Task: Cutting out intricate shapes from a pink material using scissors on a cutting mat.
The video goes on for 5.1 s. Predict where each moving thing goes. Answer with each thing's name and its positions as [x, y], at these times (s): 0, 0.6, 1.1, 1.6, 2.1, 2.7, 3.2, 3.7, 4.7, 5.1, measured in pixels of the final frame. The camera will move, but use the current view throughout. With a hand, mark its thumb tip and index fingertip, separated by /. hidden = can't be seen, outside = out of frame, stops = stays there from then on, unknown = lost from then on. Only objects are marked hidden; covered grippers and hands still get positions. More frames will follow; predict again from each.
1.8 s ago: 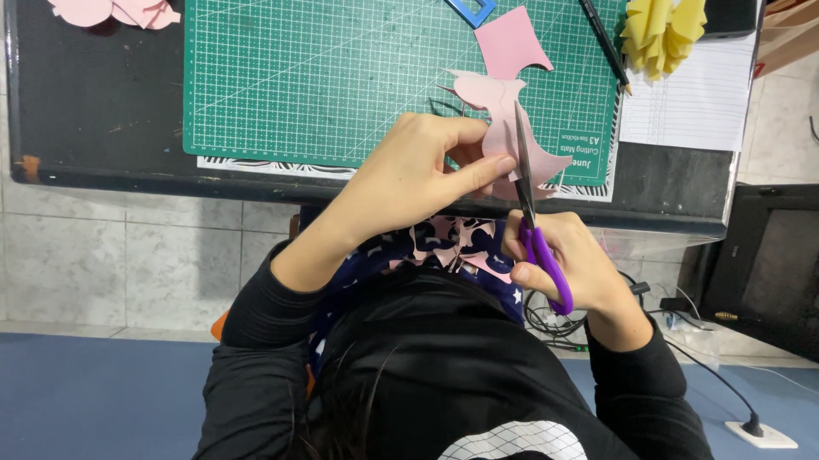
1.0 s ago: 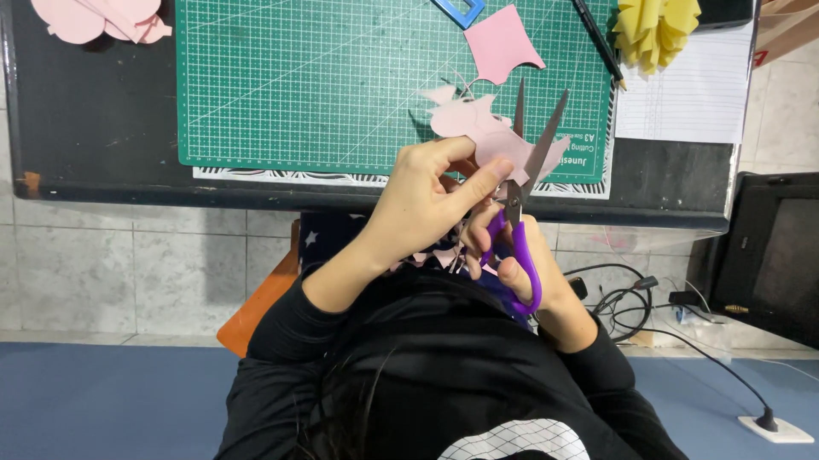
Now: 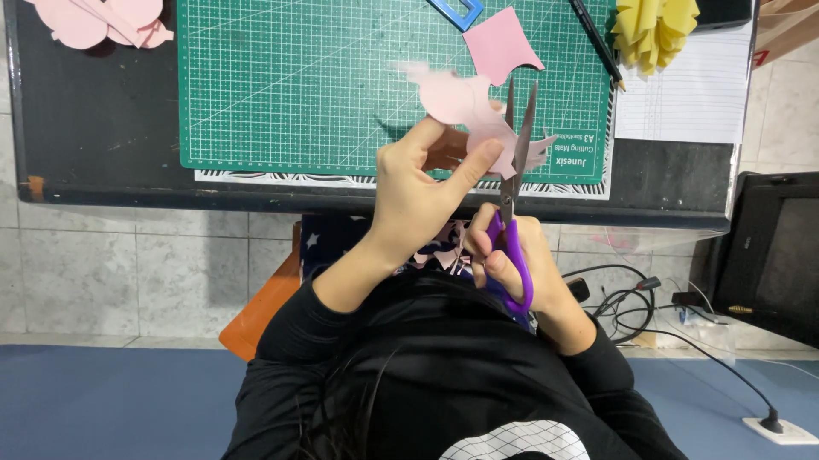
purple-handled scissors: [508, 211] [514, 208] [515, 212] [518, 209] [520, 213] [522, 211] [524, 214] stops
pale pink two-lobed paper cutout: [479, 121] [476, 124] [478, 124] [487, 130] [489, 130] [500, 135] [501, 139] [504, 147] [507, 163] [508, 163]
left hand: [500, 144]/[480, 147] [514, 153]/[486, 123] [496, 170]/[479, 87] [504, 175]/[496, 67] [496, 180]/[488, 81] [498, 178]/[492, 71] [494, 177]/[495, 72] [495, 185]/[508, 81] [493, 203]/[523, 105] [490, 197]/[521, 102]
right hand: [490, 261]/[484, 257] [498, 264]/[486, 249] [495, 269]/[500, 263] [505, 272]/[500, 254] [501, 274]/[509, 263] [507, 273]/[511, 258] [510, 285]/[532, 266] [518, 287]/[530, 261] [522, 289]/[543, 265] [517, 286]/[550, 264]

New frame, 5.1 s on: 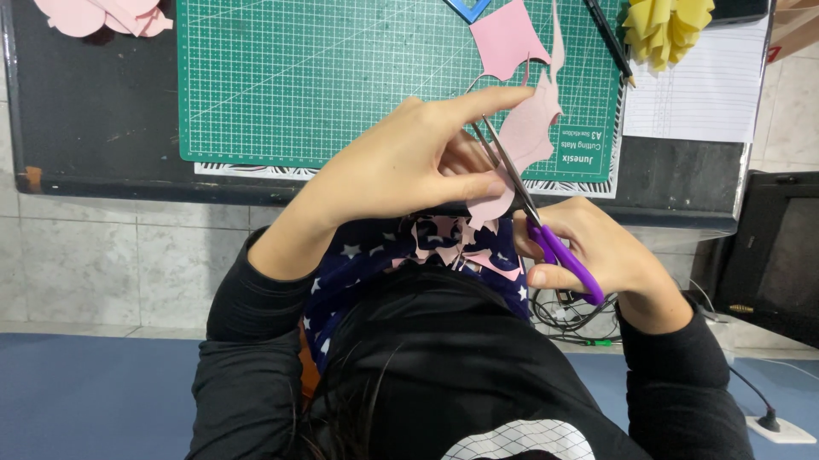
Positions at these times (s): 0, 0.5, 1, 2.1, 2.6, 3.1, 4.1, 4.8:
purple-handled scissors: [531, 215] [516, 216] [509, 215] [513, 218] [522, 213] [518, 212] [519, 207] [515, 205]
pale pink two-lobed paper cutout: [514, 158] [503, 161] [499, 160] [504, 174] [520, 167] [517, 165] [514, 161] [521, 164]
left hand: [496, 193]/[529, 96] [496, 183]/[499, 91] [496, 174]/[492, 170] [495, 182]/[497, 174] [512, 151]/[513, 155] [511, 154]/[517, 111] [507, 149]/[498, 160] [506, 154]/[504, 160]
right hand: [522, 284]/[555, 262] [494, 273]/[502, 265] [478, 273]/[487, 260] [487, 272]/[492, 261] [509, 272]/[481, 250] [500, 266]/[483, 252] [504, 261]/[487, 240] [509, 253]/[483, 244]

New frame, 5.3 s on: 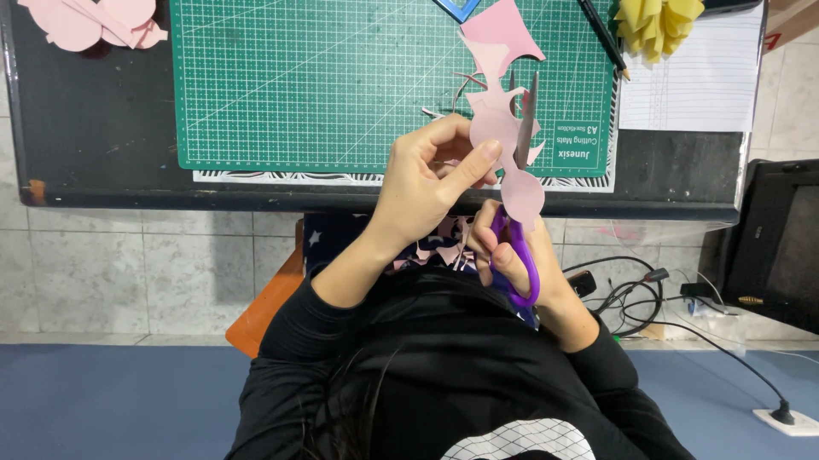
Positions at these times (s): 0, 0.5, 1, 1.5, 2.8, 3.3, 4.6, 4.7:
pale pink two-lobed paper cutout: [507, 158] [500, 158] [505, 172] [499, 173] [495, 179] [492, 182] [488, 188] [483, 196]
left hand: [496, 146]/[496, 152] [492, 139]/[496, 148] [505, 152]/[495, 166] [503, 150]/[491, 166] [510, 157]/[501, 167] [501, 158]/[496, 168] stops
right hand: [499, 249]/[487, 248] [485, 251]/[491, 255] [508, 250]/[491, 246] [503, 251]/[503, 263] [499, 250]/[488, 256] [497, 257]/[501, 262] [505, 274]/[518, 267] [510, 278]/[513, 263]

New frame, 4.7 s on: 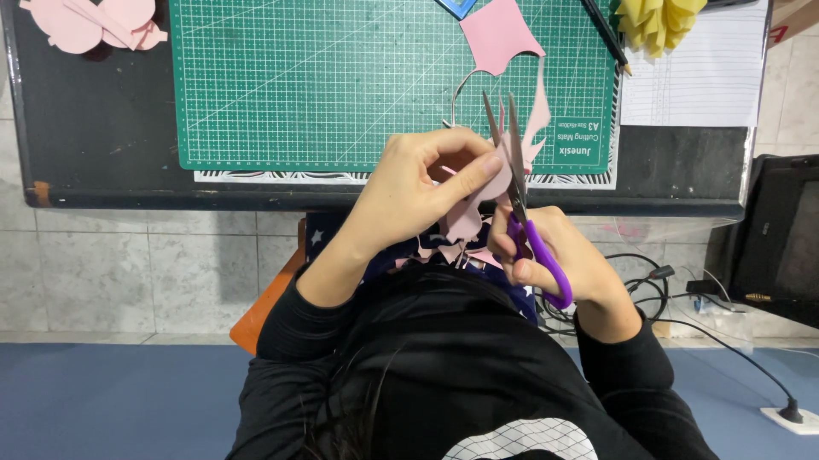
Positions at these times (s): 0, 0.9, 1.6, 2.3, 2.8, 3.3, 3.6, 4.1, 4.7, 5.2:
purple-handled scissors: [520, 207] [521, 205] [511, 205] [512, 198] [521, 197] [525, 196] [523, 193] [526, 193] [513, 164] [546, 162]
pale pink two-lobed paper cutout: [481, 194] [479, 195] [502, 198] [496, 194] [443, 185] [438, 186] [440, 186] [435, 182] [420, 145] hidden
left hand: [497, 160]/[499, 169] [495, 164]/[494, 175] [500, 155]/[498, 164] [505, 156]/[501, 157] [475, 151]/[476, 155] [472, 149]/[476, 155] [472, 147]/[480, 151] [464, 144]/[473, 148] [453, 111]/[448, 113] outside
right hand: [509, 277]/[512, 262] [504, 271]/[521, 258] [487, 252]/[479, 251] [481, 249]/[477, 248] [510, 260]/[527, 247] [508, 262]/[534, 240] [503, 254]/[529, 236] [508, 248]/[537, 238] [491, 213]/[525, 212] [509, 209]/[532, 209]

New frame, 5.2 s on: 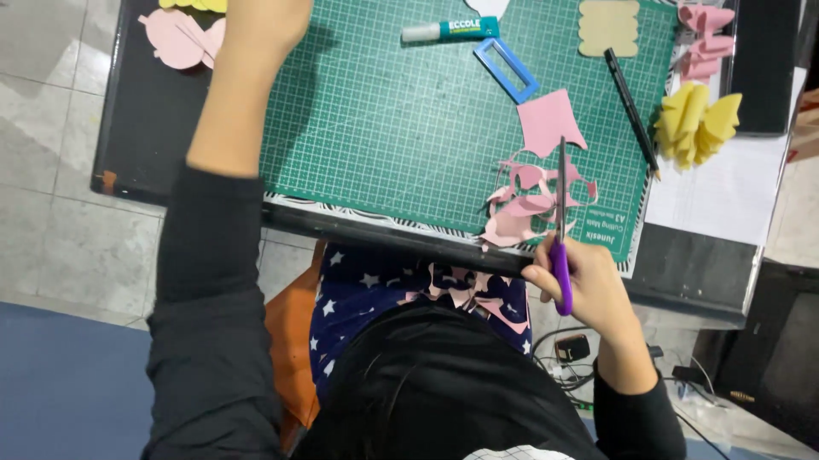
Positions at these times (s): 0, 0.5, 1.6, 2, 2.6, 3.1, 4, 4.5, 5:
purple-handled scissors: [561, 233] [595, 222] [602, 181] [664, 211] [531, 265] [530, 259] [531, 260] [535, 255] [533, 249]
pale pink paper with traced outline: [516, 220] [516, 220] [539, 161] [521, 152] [517, 158] [520, 167] [522, 167] [538, 168] [520, 164]
right hand: [522, 274]/[544, 275] [542, 255]/[559, 264] [539, 207]/[562, 211] [562, 225]/[593, 230] [507, 316]/[517, 296] [499, 312]/[512, 291] [498, 307]/[517, 299] [503, 306]/[510, 289] [511, 292]/[501, 281]

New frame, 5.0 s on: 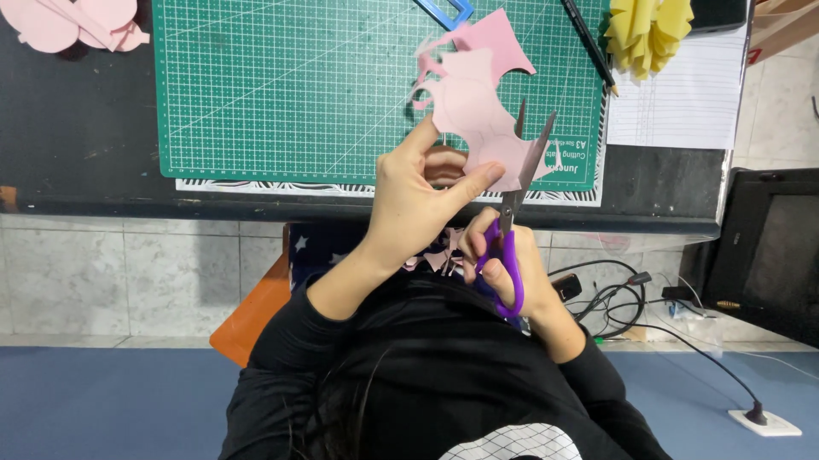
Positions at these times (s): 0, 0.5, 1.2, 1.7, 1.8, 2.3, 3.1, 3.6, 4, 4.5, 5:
pale pink paper with traced outline: [481, 125] [472, 131] [472, 126] [472, 126] [472, 126] [465, 126] [471, 130] [481, 133] [482, 136] [486, 139] [489, 145]
left hand: [495, 172]/[469, 116] [502, 177]/[472, 139] [494, 170]/[464, 130] [489, 172]/[461, 124] [492, 171]/[462, 117] [489, 168]/[463, 121] [480, 182]/[444, 94] [486, 181]/[456, 93] [485, 184]/[465, 95] [481, 191]/[469, 102] [480, 199]/[477, 108]
right hand: [486, 267]/[477, 256] [498, 269]/[473, 252] [487, 264]/[480, 257] [496, 269]/[485, 257] [494, 270]/[489, 260] [482, 273]/[483, 263] [491, 280]/[498, 270] [490, 279]/[489, 262] [493, 278]/[500, 267] [501, 292]/[516, 276] [505, 294]/[520, 273]

